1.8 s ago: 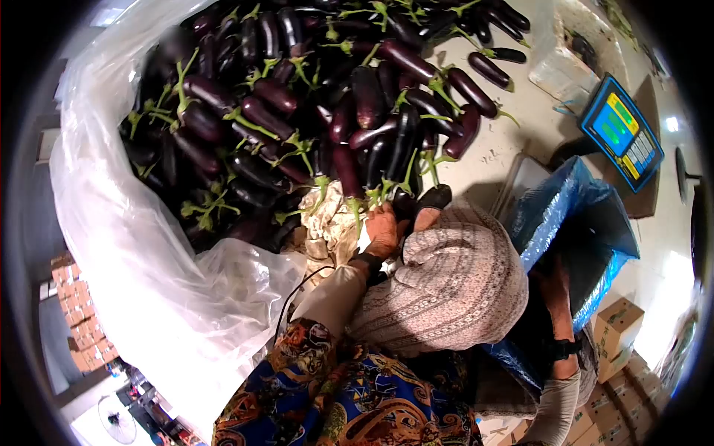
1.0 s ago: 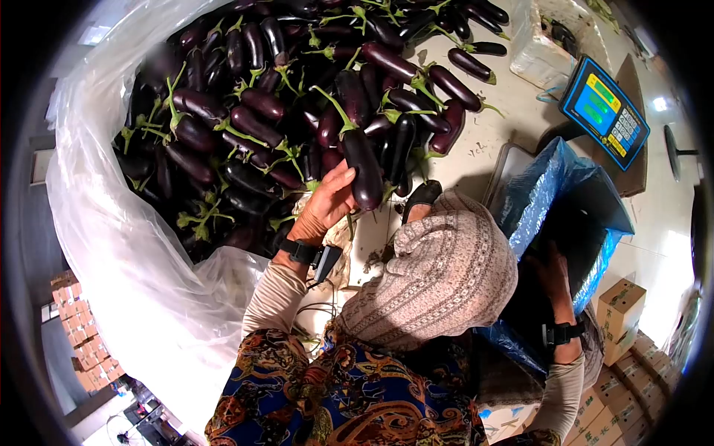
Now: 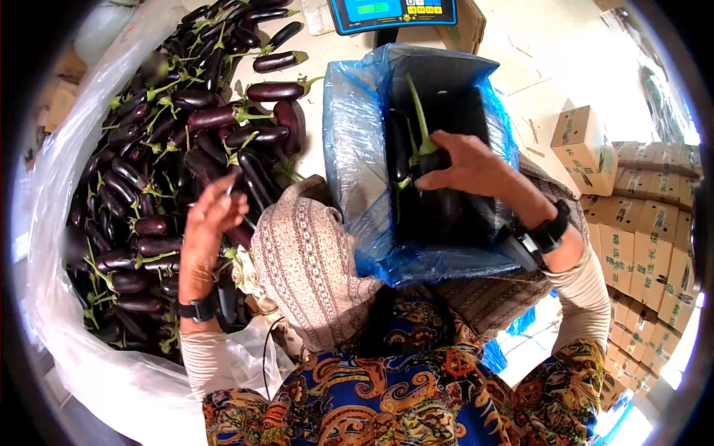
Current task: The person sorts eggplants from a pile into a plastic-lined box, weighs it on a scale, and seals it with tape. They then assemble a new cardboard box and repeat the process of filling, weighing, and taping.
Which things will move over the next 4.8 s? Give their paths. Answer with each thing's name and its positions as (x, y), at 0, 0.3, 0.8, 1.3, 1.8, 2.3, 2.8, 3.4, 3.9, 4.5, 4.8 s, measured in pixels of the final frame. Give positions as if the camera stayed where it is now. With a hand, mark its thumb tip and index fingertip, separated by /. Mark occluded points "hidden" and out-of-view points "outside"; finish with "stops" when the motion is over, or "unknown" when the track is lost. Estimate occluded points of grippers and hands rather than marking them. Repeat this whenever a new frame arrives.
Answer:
dark purple eggplant with long stem: (438, 192) (407, 197) (410, 193) (415, 188) (421, 182) (423, 189) stops
long blackish eggplant: (187, 284) (187, 284) (187, 284) (176, 270) (184, 260) (139, 214) (112, 209) (439, 77) (411, 178) hidden hidden
left hand: (226, 195)/(233, 181) (249, 258)/(252, 249) (219, 298)/(214, 290) (185, 273)/(170, 283) (195, 260)/(169, 247) (111, 218)/(100, 199) (76, 232)/(75, 185) (235, 127)/(263, 116) (246, 254)/(248, 246) (187, 284)/(185, 281) (223, 268)/(214, 269)
right hand: (420, 185)/(430, 151) (390, 174)/(412, 171) (400, 182)/(396, 166) (393, 183)/(402, 160) (434, 151)/(423, 136) (437, 187)/(431, 153) (240, 146)/(230, 117) (510, 33)/(470, 8) (383, 153)/(394, 145) (416, 159)/(417, 151) (423, 174)/(420, 163)

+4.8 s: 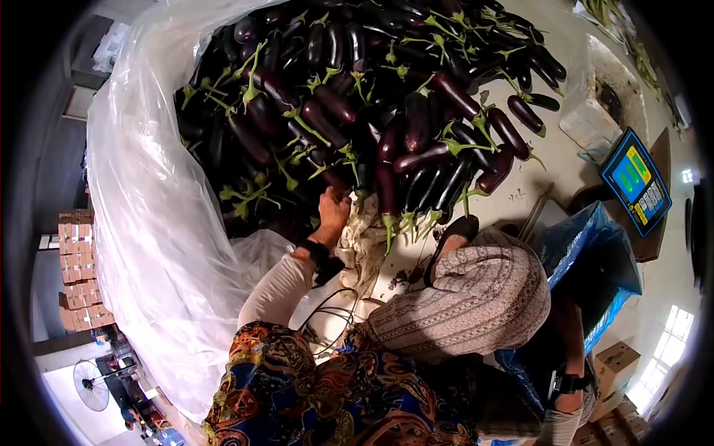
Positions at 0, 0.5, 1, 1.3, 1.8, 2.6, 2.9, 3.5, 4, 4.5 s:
glossy black eggplant: hidden (291, 180) (436, 151) (671, 257) (596, 305) hidden hidden hidden hidden hidden
slender purple eggplant: hidden hidden hidden hidden hidden (283, 277) (283, 277) (285, 279) (340, 240) (585, 207)
large translucent white plastic sheet: (151, 217) (151, 217) (151, 217) (151, 217) (151, 217) (144, 223) (141, 227) (146, 244) stops
left hand: (346, 198)/(337, 190) (305, 174)/(297, 179) (362, 143)/(381, 149) (631, 250)/(633, 228) (441, 194)/(445, 191) (226, 325)/(225, 323) (226, 320)/(226, 322) (276, 280)/(262, 273) (316, 241)/(322, 233) (581, 242)/(568, 156)
right hand: (551, 304)/(554, 295) (551, 309)/(553, 302) (578, 289)/(583, 261) (682, 254)/(676, 227) (592, 284)/(599, 292) (577, 290)/(582, 282) (575, 291)/(580, 285) (580, 294)/(587, 281) (582, 293)/(591, 282) (624, 298)/(606, 267)

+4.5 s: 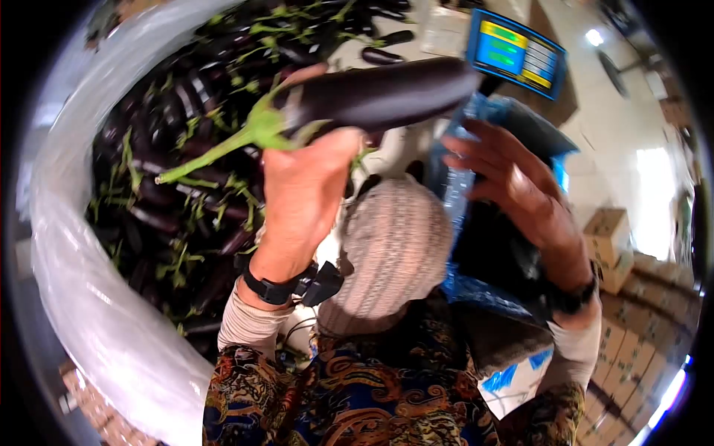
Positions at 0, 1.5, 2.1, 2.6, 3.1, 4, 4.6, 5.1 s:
slender purple eggplant: (374, 98) hidden hidden (502, 180) stops
plump purple eggplant: hidden (273, 311) (208, 182) (556, 88) (479, 163) (484, 165) stops
left hand: (361, 134)/(324, 69) (282, 320)/(269, 308) (194, 215)/(213, 154) (556, 96)/(543, 74) (389, 143)/(393, 136) (335, 204)/(340, 201) (344, 224)/(346, 222) (346, 226)/(348, 224)
right hand: (512, 155)/(471, 139) (489, 187)/(508, 167) (523, 146)/(523, 129) (596, 159)/(571, 150) (479, 167)/(498, 172) (485, 185)/(506, 186) (553, 201)/(557, 193) (545, 203)/(549, 195)

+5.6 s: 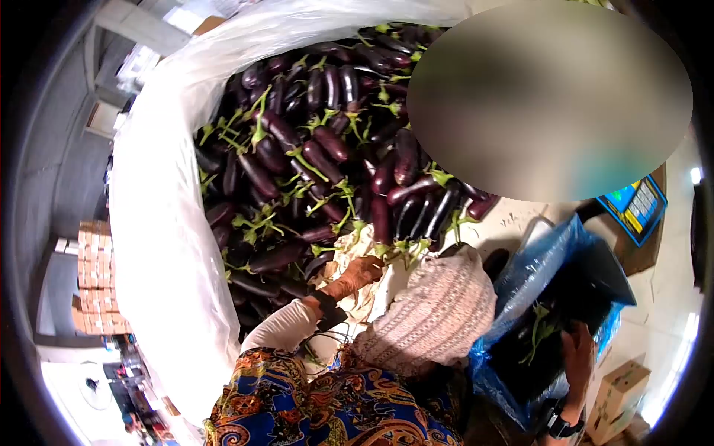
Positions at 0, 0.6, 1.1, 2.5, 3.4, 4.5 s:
club-shaped dark eggplant: (207, 158) (207, 158) (207, 158) (480, 209) (543, 358) (569, 365)
large translucent white plastic sheet: (165, 240) (134, 234) (342, 67) stops
left hand: (381, 272)/(383, 267) (168, 202)/(161, 194) (193, 158)/(184, 157) (507, 189)/(507, 162) (553, 362)/(570, 335) (581, 241)/(574, 200)
right hand: (567, 335)/(573, 326) (560, 330)/(567, 317) (560, 332)/(564, 322) (577, 357)/(587, 351) (578, 376)/(586, 368) (606, 356)/(612, 347)

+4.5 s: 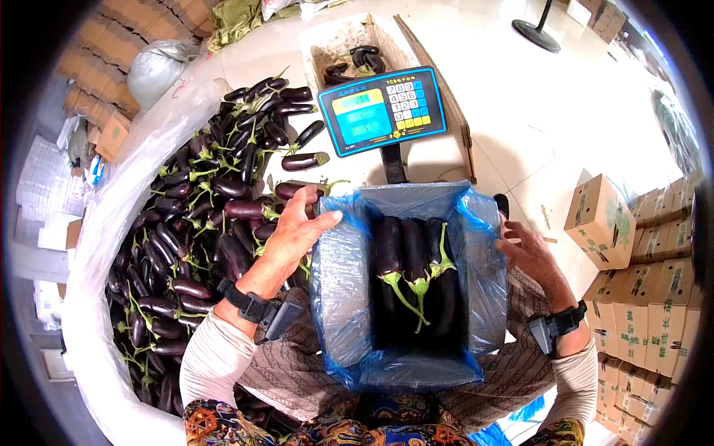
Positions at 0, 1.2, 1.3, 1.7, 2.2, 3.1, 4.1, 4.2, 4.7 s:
blue plastic liner bag: (408, 284) (414, 281) (414, 282) (415, 276) (396, 292) (398, 310) (411, 323) (411, 326) (426, 314)
left hand: (336, 215)/(316, 188) (361, 186)/(363, 184) (364, 180)/(364, 176) (386, 249)/(386, 239) (360, 301)/(357, 296) (326, 202)/(316, 175) (321, 367)/(338, 352) (324, 363)/(334, 357) (424, 320)/(435, 295)
right hand: (499, 245)/(504, 228) (504, 203)/(493, 216) (497, 208)/(492, 216) (473, 283)/(470, 277) (406, 336)/(416, 323) (496, 353)/(509, 354) (458, 383)/(445, 372) (451, 391)/(444, 380) (457, 316)/(448, 286)

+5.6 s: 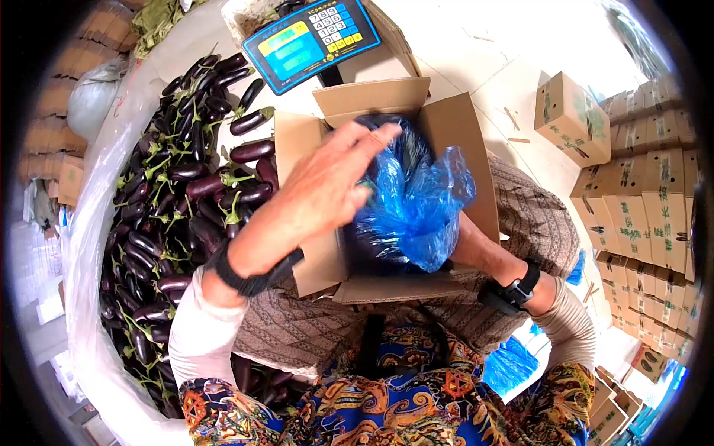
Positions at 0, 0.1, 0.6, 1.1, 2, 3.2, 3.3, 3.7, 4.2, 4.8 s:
blue plastic liner bag: (411, 201) (409, 203) (398, 191) (392, 192) (380, 200) (388, 190) stops
left hand: (361, 195)/(401, 149) (364, 189)/(410, 160) (333, 158)/(349, 147) (400, 248)/(406, 239) (419, 259)/(425, 261) (382, 238)/(378, 238) (393, 238)/(391, 235) (395, 204)/(390, 204) (371, 173)/(374, 173) (346, 124)/(351, 105)
right hand: (404, 236)/(398, 209) (404, 244)/(393, 214) (449, 201)/(441, 183) (409, 161)/(407, 159) (372, 206)/(368, 205) (408, 170)/(403, 167) (397, 158)/(393, 156) (395, 167)/(385, 158) (390, 149)/(397, 133) (391, 166)/(382, 150)

